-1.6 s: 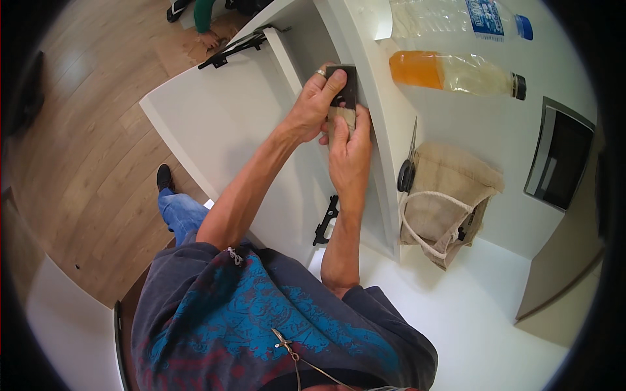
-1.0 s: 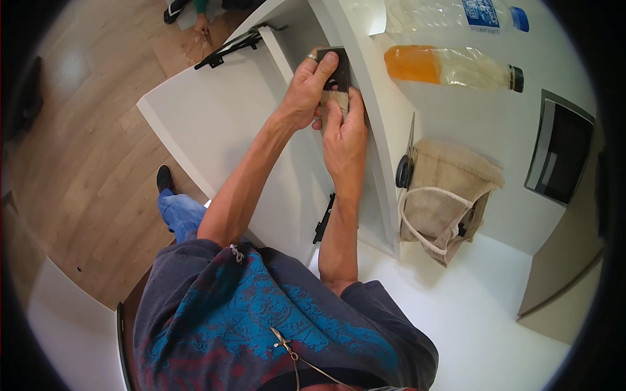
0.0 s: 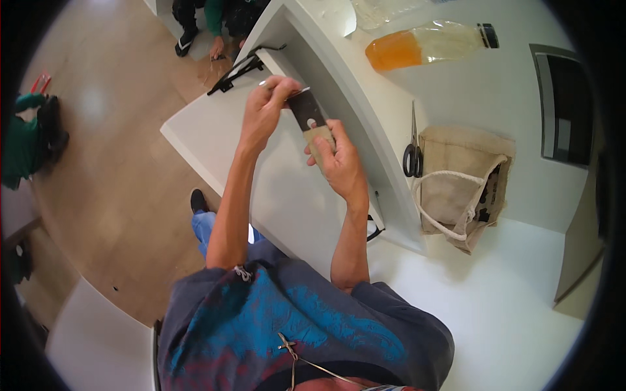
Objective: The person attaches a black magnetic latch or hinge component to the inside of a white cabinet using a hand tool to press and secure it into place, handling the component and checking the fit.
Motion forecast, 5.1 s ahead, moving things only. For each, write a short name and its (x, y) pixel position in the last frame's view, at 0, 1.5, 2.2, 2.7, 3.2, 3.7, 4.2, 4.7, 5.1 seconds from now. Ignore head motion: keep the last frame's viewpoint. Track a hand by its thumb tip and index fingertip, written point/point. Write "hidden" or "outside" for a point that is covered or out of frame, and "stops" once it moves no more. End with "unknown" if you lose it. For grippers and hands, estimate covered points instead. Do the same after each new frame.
metal scraper blade with tape-wrapped handle: (316, 128) (323, 170) (323, 192) (327, 182) (328, 117) (329, 111) (331, 111) (333, 108) (331, 101)
left hand: (290, 80)/(298, 89) (316, 91)/(309, 87) (320, 62)/(321, 68) (318, 63)/(321, 70) (316, 84)/(324, 84) (324, 81)/(330, 78) (324, 79)/(330, 77) (324, 77)/(331, 74) (320, 70)/(328, 66)
right hand: (319, 137)/(317, 127) (321, 182)/(323, 168) (321, 199)/(324, 190) (329, 189)/(330, 180) (330, 129)/(333, 118) (329, 121)/(334, 107) (331, 120)/(334, 110) (332, 118)/(336, 106) (330, 109)/(336, 96)

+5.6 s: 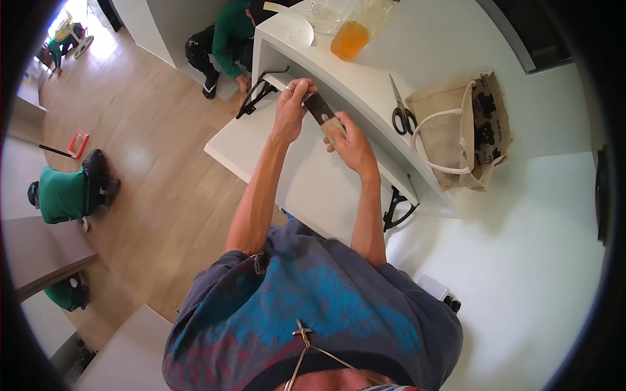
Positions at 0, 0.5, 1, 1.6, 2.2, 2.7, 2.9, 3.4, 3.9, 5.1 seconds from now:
metal scraper blade with tape-wrapped handle: (328, 121) (332, 157) (272, 152) (287, 148) (290, 146) (291, 143) (290, 144) (293, 146) (293, 145) (289, 142)
left hand: (305, 81)/(310, 82) (300, 89)/(305, 95) (247, 127)/(248, 131) (247, 136)/(246, 135) (250, 134)/(246, 133) (251, 134)/(247, 135) (251, 134)/(247, 133) (252, 135)/(248, 134) (251, 135)/(248, 135) (247, 136)/(243, 136)
right hand: (330, 126)/(329, 121) (331, 158)/(328, 154) (273, 154)/(269, 148) (288, 148)/(282, 143) (291, 144)/(285, 139) (293, 142)/(286, 137) (293, 142)/(286, 137) (294, 145)/(288, 139) (294, 147)/(289, 138) (292, 142)/(283, 133)

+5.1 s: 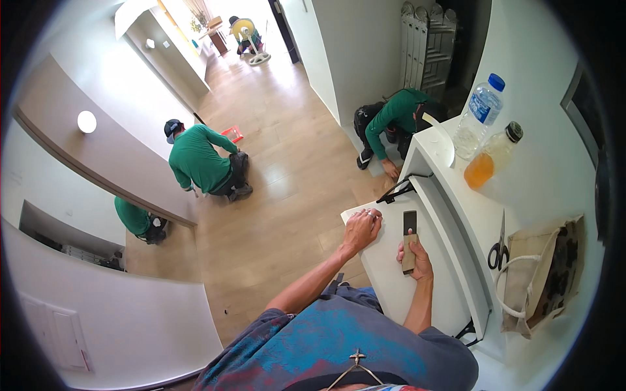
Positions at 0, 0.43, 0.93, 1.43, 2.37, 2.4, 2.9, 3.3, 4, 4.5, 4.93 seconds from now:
metal scraper blade with tape-wrapped handle: (410, 239) (410, 239) (411, 239) (415, 258) (412, 254) (412, 253) (419, 257) (423, 256) (429, 253) stops
left hand: (380, 219)/(377, 217) (379, 219)/(377, 216) (386, 218)/(383, 215) (434, 183)/(440, 185) (435, 180)/(437, 184) (436, 180)/(438, 185) (411, 200)/(412, 209) (390, 218)/(387, 213) (393, 222)/(390, 217) (398, 232)/(400, 225) (395, 233)/(398, 226)
right hand: (412, 241)/(409, 230) (412, 241)/(409, 230) (414, 242)/(412, 230) (413, 261)/(414, 249) (412, 258)/(410, 246) (413, 258)/(411, 246) (423, 262)/(419, 249) (426, 260)/(421, 248) (429, 254)/(431, 244) stops

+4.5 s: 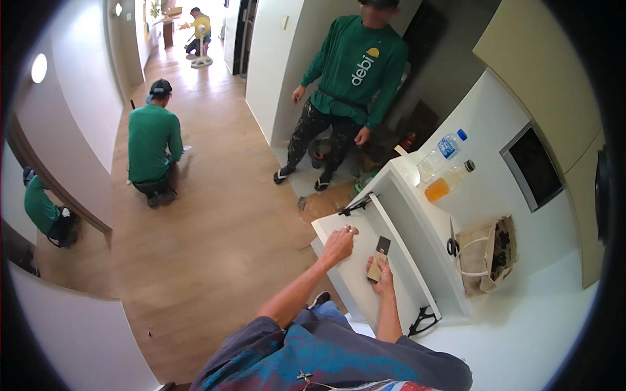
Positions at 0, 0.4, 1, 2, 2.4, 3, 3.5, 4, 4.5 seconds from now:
left hand: (351, 239)/(352, 234) (350, 240)/(351, 234) (343, 242)/(350, 239) (353, 204)/(364, 204) (380, 187)/(388, 167) (405, 201)/(416, 184) (411, 179)/(417, 160) (358, 255)/(364, 246) (361, 246)/(365, 238)
right hand: (377, 259)/(379, 251) (376, 257)/(377, 248) (370, 256)/(369, 247) (368, 255)/(369, 249) (368, 255)/(368, 249) (370, 256)/(370, 249) (369, 257)/(371, 249) (363, 262)/(368, 250) (361, 249)/(369, 236)

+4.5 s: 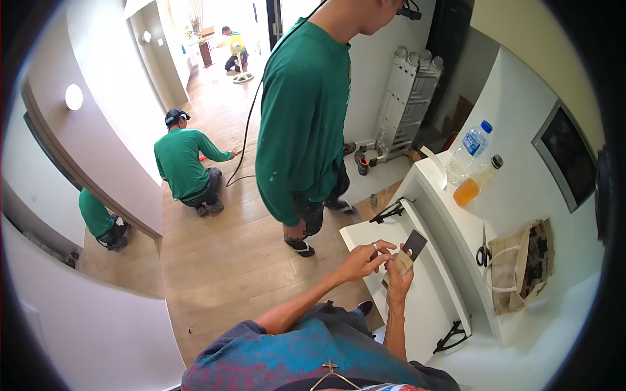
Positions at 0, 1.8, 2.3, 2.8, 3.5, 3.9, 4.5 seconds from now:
metal scraper blade with tape-wrapped handle: (405, 258) (388, 254) (378, 258) (401, 268) (443, 296) (446, 295) (439, 283)
right hand: (389, 260)/(400, 247) (382, 262)/(381, 257) (374, 266)/(375, 257) (396, 271)/(396, 265) (436, 301)/(433, 302) (441, 298)/(439, 296) (435, 287)/(432, 284)

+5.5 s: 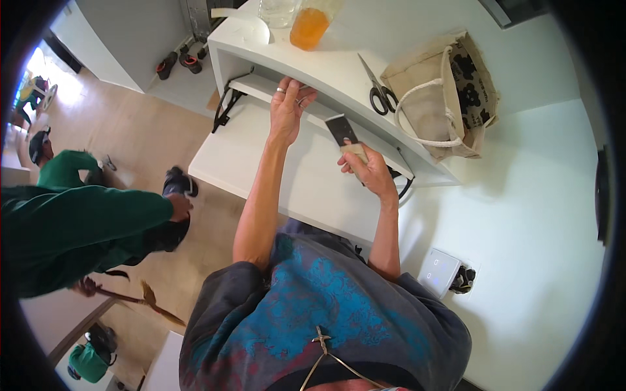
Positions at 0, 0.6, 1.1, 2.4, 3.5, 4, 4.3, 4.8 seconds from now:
metal scraper blade with tape-wrapped handle: (350, 144) (339, 124) (341, 117) (332, 109) (330, 107) (329, 106) (326, 105) (332, 109)
left hand: (299, 81)/(302, 74) (310, 100)/(319, 92) (323, 96)/(326, 96) (315, 88)/(319, 88) (312, 86)/(317, 85) (311, 87)/(317, 85) (307, 85)/(313, 82) (316, 89)/(322, 87)
right hand: (347, 154)/(342, 148) (338, 130)/(336, 128) (340, 124)/(338, 121) (333, 115)/(331, 116) (329, 113)/(329, 113) (328, 113)/(328, 115) (324, 111)/(324, 113) (332, 115)/(331, 118)

